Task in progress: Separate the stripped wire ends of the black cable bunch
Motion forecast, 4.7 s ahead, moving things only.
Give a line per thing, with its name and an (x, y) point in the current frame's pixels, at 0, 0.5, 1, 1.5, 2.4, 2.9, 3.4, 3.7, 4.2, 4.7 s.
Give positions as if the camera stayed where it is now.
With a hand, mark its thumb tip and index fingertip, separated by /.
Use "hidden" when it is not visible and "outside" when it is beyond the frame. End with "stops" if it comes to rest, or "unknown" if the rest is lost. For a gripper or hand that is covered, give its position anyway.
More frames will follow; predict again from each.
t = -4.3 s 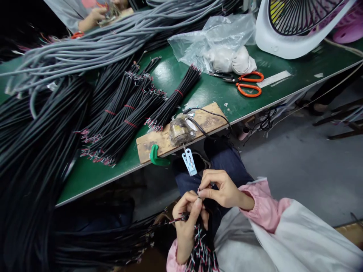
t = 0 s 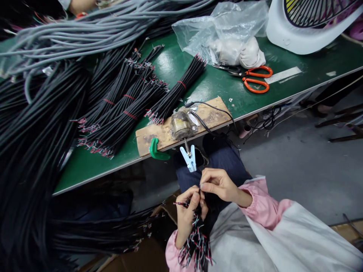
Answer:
black cable bunch with stripped ends: (196, 237) (192, 232) (197, 225) (191, 224) (187, 215) (188, 227) (204, 226) (200, 233) (199, 241) (195, 241)
left hand: (198, 191)/(203, 199) (196, 190)/(198, 194) (195, 181)/(200, 190) (194, 186)/(195, 185) (191, 179)/(192, 182) (201, 185)/(205, 196) (206, 192)/(205, 198) (200, 191)/(202, 195) (199, 193)/(202, 205) (197, 193)/(198, 205)
right hand: (201, 188)/(203, 190) (200, 183)/(192, 174) (196, 177)/(197, 182) (197, 169)/(200, 175) (193, 143)/(188, 165) (198, 176)/(198, 177) (196, 192)/(202, 188) (196, 189)/(198, 188) (195, 189)/(198, 192) (199, 186)/(197, 191)

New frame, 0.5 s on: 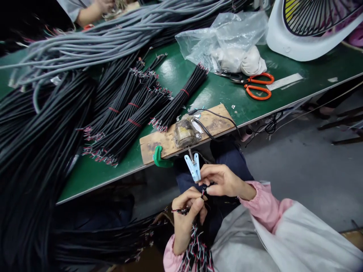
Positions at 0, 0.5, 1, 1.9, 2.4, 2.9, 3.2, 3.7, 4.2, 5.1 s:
black cable bunch with stripped ends: (197, 245) (201, 237) (196, 236) (191, 226) (192, 239) (208, 237) (204, 245) (204, 254) (200, 255) (200, 257)
left hand: (200, 198)/(202, 203) (198, 189)/(203, 199) (197, 194)/(199, 194) (195, 187)/(195, 190) (204, 193)/(208, 205) (209, 200)/(209, 205) (203, 199)/(205, 203) (202, 202)/(206, 215) (200, 202)/(202, 215) (204, 203)/(205, 213)
right hand: (204, 193)/(196, 183) (199, 186)/(200, 191) (200, 177)/(204, 183) (196, 151)/(191, 173) (201, 184)/(202, 185) (199, 201)/(205, 196) (199, 198)/(201, 197) (199, 198)/(201, 201) (202, 195)/(201, 200) (200, 202)/(205, 198)

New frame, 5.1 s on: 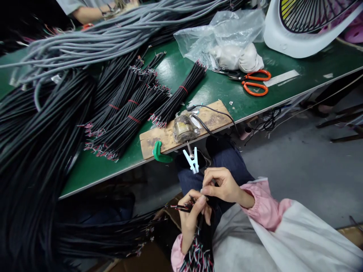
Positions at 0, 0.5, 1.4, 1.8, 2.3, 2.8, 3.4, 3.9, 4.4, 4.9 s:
black cable bunch with stripped ends: (199, 245) (201, 242) (208, 238) (194, 240) (192, 238) (188, 237) (187, 241) (187, 241) (188, 240) (194, 238)
left hand: (203, 196)/(204, 205) (202, 192)/(203, 204) (209, 190)/(209, 193) (202, 193)/(206, 199) (199, 193)/(203, 207) (197, 192)/(200, 207) (197, 194)/(199, 211) (197, 195)/(199, 213) (196, 193)/(200, 210) (198, 194)/(202, 204)
right hand: (199, 194)/(204, 191) (200, 183)/(202, 187) (203, 183)/(206, 187) (206, 182)/(205, 186) (204, 188)/(202, 192) (205, 188)/(198, 188) (205, 189)/(199, 193) (203, 192)/(199, 195) (204, 189)/(199, 192) (205, 189)/(198, 191)

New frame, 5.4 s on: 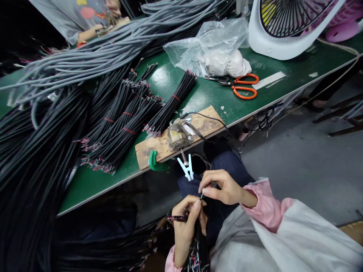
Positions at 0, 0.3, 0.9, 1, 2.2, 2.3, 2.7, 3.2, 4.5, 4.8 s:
left hand: (200, 200)/(205, 208) (200, 199)/(202, 210) (202, 198)/(202, 208) (202, 198)/(203, 208) (196, 201)/(197, 210) (195, 201)/(196, 211) (193, 202)/(196, 213) (190, 203)/(194, 215) (191, 201)/(194, 211) (195, 202)/(195, 210)
right hand: (202, 192)/(199, 193) (201, 199)/(200, 200) (198, 194)/(199, 196) (199, 194)/(200, 197) (194, 194)/(196, 195) (196, 191)/(196, 193) (195, 194)/(192, 195) (191, 195)/(188, 195) (197, 194)/(189, 192) (191, 199)/(187, 194)

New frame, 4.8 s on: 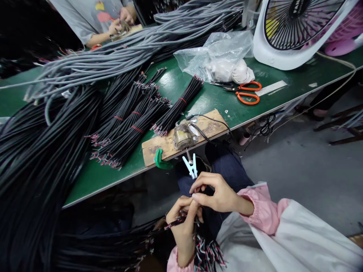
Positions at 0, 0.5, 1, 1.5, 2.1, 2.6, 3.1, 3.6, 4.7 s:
black cable bunch with stripped ends: (203, 245) (188, 245) (186, 225) (192, 215) (190, 219) (197, 248) (212, 240) (205, 240) (207, 247)
left hand: (197, 200)/(197, 208) (194, 202)/(199, 211) (192, 194)/(192, 194) (196, 187)/(196, 187) (197, 188)/(195, 189) (212, 202)/(209, 207) (212, 204)/(210, 207) (206, 202)/(204, 204) (212, 203)/(211, 214)
right hand: (194, 197)/(190, 192) (198, 201)/(199, 201) (193, 155)/(181, 170) (193, 154)/(186, 170) (200, 158)/(192, 172) (195, 208)/(194, 204) (199, 203)/(199, 202) (204, 194)/(204, 197) (203, 194)/(214, 202)

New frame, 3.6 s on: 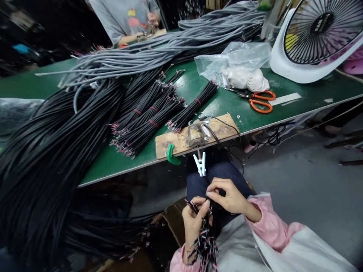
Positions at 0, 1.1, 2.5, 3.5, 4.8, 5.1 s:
black cable bunch with stripped ends: (205, 239) (207, 246) (201, 244) (213, 244) (208, 237) (203, 238)
left hand: (209, 202)/(206, 204) (215, 204)/(213, 214) (210, 202)/(209, 210) (212, 202)/(211, 210) (215, 200)/(211, 205) (215, 204)/(213, 212)
right hand: (208, 194)/(207, 196) (208, 193)/(218, 203) (212, 180)/(211, 189) (205, 190)/(211, 196) (211, 190)/(215, 195) (210, 188)/(211, 193)

